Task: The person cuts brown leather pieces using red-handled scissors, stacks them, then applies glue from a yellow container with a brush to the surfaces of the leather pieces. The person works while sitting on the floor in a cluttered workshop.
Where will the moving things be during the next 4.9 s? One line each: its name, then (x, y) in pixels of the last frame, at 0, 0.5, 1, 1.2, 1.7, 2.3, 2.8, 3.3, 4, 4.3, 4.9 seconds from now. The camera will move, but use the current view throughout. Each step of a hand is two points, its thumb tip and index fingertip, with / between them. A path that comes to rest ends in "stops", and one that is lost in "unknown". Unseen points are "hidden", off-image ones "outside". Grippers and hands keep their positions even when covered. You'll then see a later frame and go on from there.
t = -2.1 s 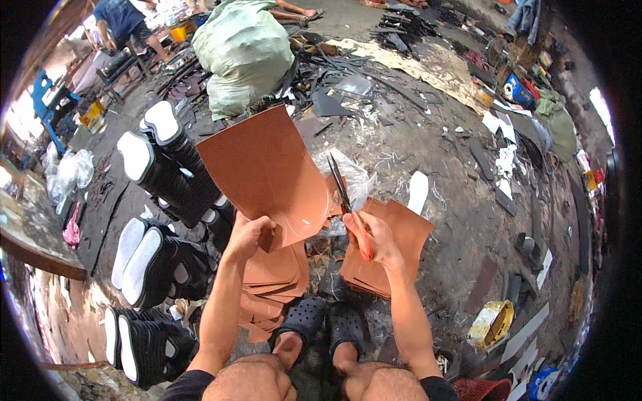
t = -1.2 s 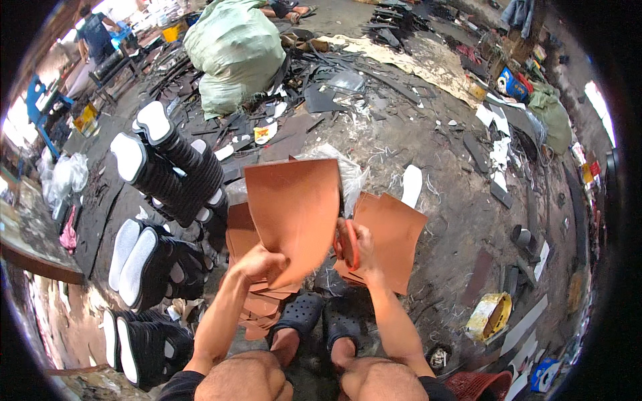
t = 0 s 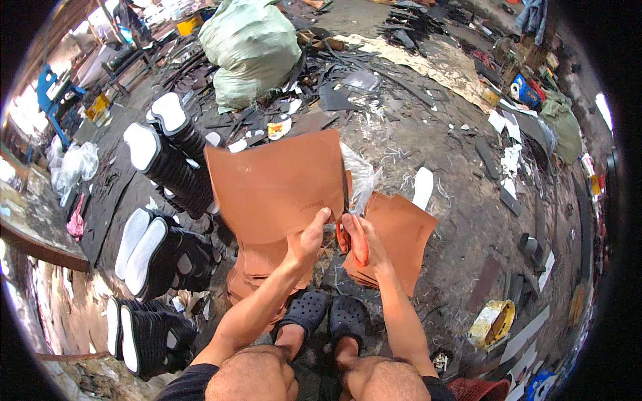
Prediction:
red-handled scissors: (347, 216) (349, 200) (384, 174) (447, 198) (462, 244) (368, 226) (360, 210) (365, 203) (335, 224) (357, 197) (441, 248)
brown leather piece: (278, 190) (279, 187) (267, 196) (282, 247) (282, 247) (282, 247) (282, 247) (282, 247) (282, 247) (282, 247) hidden
brown leather piece: (397, 237) (397, 237) (397, 237) (397, 237) (329, 223) (305, 244) (260, 173) (271, 178) (254, 171) (274, 189) (273, 250)
left hand: (322, 206)/(323, 204) (322, 217)/(322, 210) (253, 229)/(250, 213) (286, 242)/(268, 219) (311, 237)/(309, 229) (275, 253)/(277, 221) (288, 195)/(272, 183) (268, 207)/(262, 193) (297, 190)/(296, 180) (279, 218)/(275, 216) (243, 259)/(244, 249)
right hand: (344, 220)/(344, 241) (345, 200)/(345, 211) (384, 175)/(376, 187) (451, 198)/(433, 203) (465, 246)/(448, 250) (363, 235)/(363, 236) (356, 211)/(353, 217) (359, 212)/(358, 216) (331, 232)/(335, 238) (351, 204)/(355, 198) (439, 243)/(445, 250)

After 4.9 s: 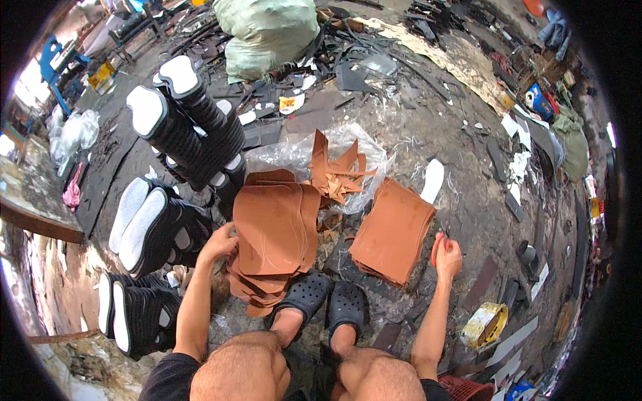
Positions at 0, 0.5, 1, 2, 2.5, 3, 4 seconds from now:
red-handled scissors: (441, 241) (443, 265) stops
brown leather piece: (271, 228) (269, 230) (272, 239) (286, 197) hidden hidden hidden
stack of rounded leather pieces: (273, 239) (268, 241) (275, 249) (336, 207) (401, 203) (423, 230) (376, 292)
left hand: (239, 235)/(240, 225) (255, 236)/(238, 210) (262, 253)/(260, 242) (258, 206)/(265, 195) (253, 200)/(276, 176) (317, 191)/(314, 180) (250, 259)/(276, 251)
right hand: (441, 236)/(445, 243) (276, 263)/(309, 239) (288, 256)/(311, 248) (369, 258)/(350, 211) (362, 247)/(365, 224) (326, 295)/(348, 242) (397, 299)/(384, 269)

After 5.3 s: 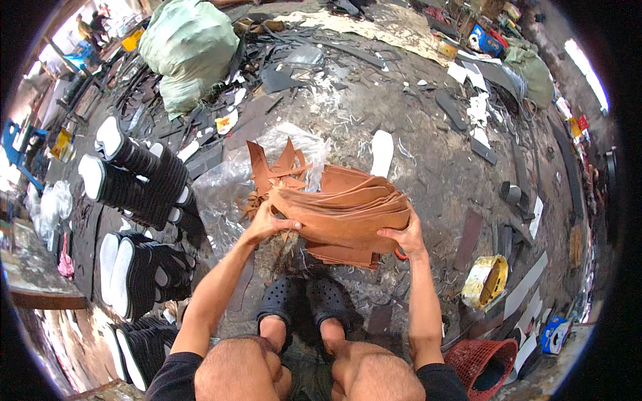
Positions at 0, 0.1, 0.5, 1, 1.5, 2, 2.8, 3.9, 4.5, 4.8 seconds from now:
stack of rounded leather pieces: (341, 214) (338, 203) (349, 213) (346, 204) (364, 185) (364, 194) (453, 232) (445, 243) stops
stack of rectangular leather sheets: (343, 251) (343, 251) (343, 251) (343, 251) (343, 251) (343, 251) (343, 251) (343, 251) (350, 213) (347, 213)
clear plastic sheet with leather scraps: (263, 180) (263, 180) (263, 180) (263, 180) (263, 180) (263, 180) (263, 180) (239, 153) (230, 101) (230, 101)
left hand: (302, 225)/(291, 186) (304, 213)/(286, 184) (319, 228)/(300, 183) (308, 232)/(295, 187) (311, 193)/(291, 142) (331, 214)/(317, 178) (333, 263)/(351, 246) (245, 147)/(228, 138) (331, 201)/(310, 182) (326, 216)/(318, 204)
right hand: (378, 229)/(393, 195) (374, 214)/(392, 182) (384, 230)/(403, 190) (379, 233)/(394, 196) (399, 219)/(414, 182) (387, 229)/(400, 198) (435, 269)/(439, 244) (304, 210)/(303, 193) (363, 234)/(388, 226) (363, 222)/(375, 221)

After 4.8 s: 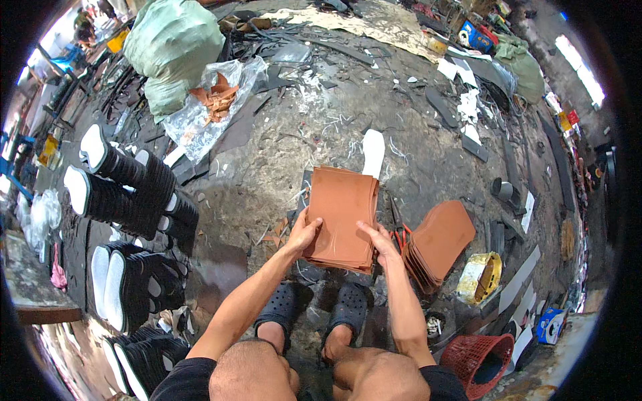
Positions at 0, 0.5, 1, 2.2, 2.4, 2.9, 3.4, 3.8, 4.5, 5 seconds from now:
stack of rectangular leather sheets: (341, 219) (310, 218) (296, 250) (293, 261) (298, 262) (297, 259) (311, 254) (334, 225) stops
left hand: (318, 220)/(310, 208) (291, 204)/(308, 199) (275, 232)/(297, 223) (278, 270)/(278, 266) (283, 269)/(282, 266) (283, 267)/(279, 259) (289, 269)/(287, 242) (323, 221)/(298, 208) (318, 271)/(305, 269) (326, 248)/(326, 261)
right hand: (357, 226)/(368, 223) (302, 263)/(329, 225) (310, 277)/(321, 253) (339, 253)/(366, 238) (354, 242)/(369, 231) (294, 299)/(304, 279) (342, 276)/(341, 244) (352, 239)/(354, 236) (353, 177)/(373, 162) (330, 197)/(353, 179)

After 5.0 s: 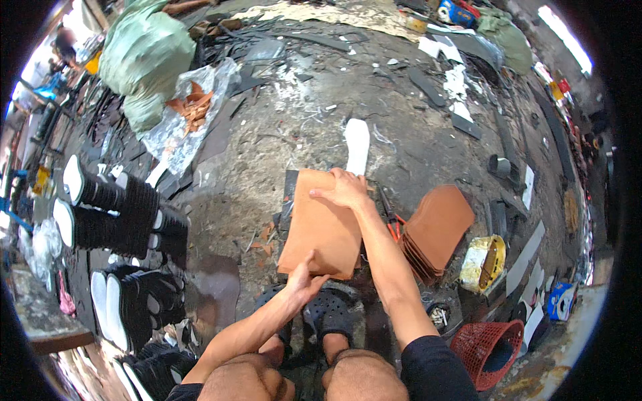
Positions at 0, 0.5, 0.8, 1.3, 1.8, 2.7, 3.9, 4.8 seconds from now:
red-handled scissors: (393, 221) (393, 221) (393, 221) (393, 221) (393, 221) (393, 221) (363, 211) (477, 285)
stack of rounded leather pieces: (437, 229) (437, 229) (434, 226) (386, 254) (333, 248) (333, 225) (375, 249) (375, 249)
stack of rectangular leather sheets: (323, 225) (391, 265) stops
yellow glue container: (483, 263) (483, 263) (483, 263) (483, 263) (483, 263) (483, 263) (483, 263) (424, 244)
flat dark glue brush: hidden (494, 280) (494, 280) (494, 280) (494, 280) (494, 280) (494, 280) (446, 268)
left hand: (312, 249)/(317, 260) (326, 269)/(322, 238) (330, 267)/(328, 238) (352, 232)/(374, 234) (250, 225)/(302, 206) (299, 224)/(263, 190) (376, 222)/(367, 211) (401, 243)/(406, 223)
right hand: (312, 195)/(335, 172) (397, 242)/(389, 242) (431, 245)/(421, 249) (370, 313)/(387, 289) (381, 273)/(373, 238) (434, 267)/(445, 271) (390, 300)/(413, 298) (448, 274)/(448, 276)

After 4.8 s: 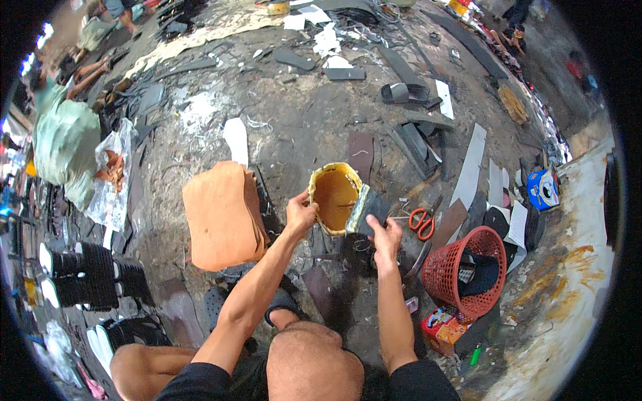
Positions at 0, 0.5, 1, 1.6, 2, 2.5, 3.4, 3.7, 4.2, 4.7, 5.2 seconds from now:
flat dark glue brush: (369, 212) (354, 183) (364, 180) (271, 165) (223, 177) (177, 187) (195, 202) (206, 195) (224, 178) (212, 207) (221, 248)
left hand: (313, 207)/(312, 187) (305, 203)/(298, 195) (205, 236)/(205, 232) (243, 265)/(238, 243) (250, 267)/(245, 245) (247, 261)/(241, 237) (262, 263)/(259, 239) (263, 270)/(261, 247) (253, 257)/(250, 235) (217, 257)/(208, 249) (200, 250)/(198, 242)
right hand: (372, 217)/(377, 219) (357, 185)/(367, 167) (374, 183)/(378, 170) (277, 156)/(283, 132) (224, 176)/(226, 158) (192, 194)/(181, 186) (219, 193)/(204, 195) (225, 182)/(215, 191) (244, 191)/(237, 178) (231, 201)/(220, 201) (241, 255)/(230, 258)

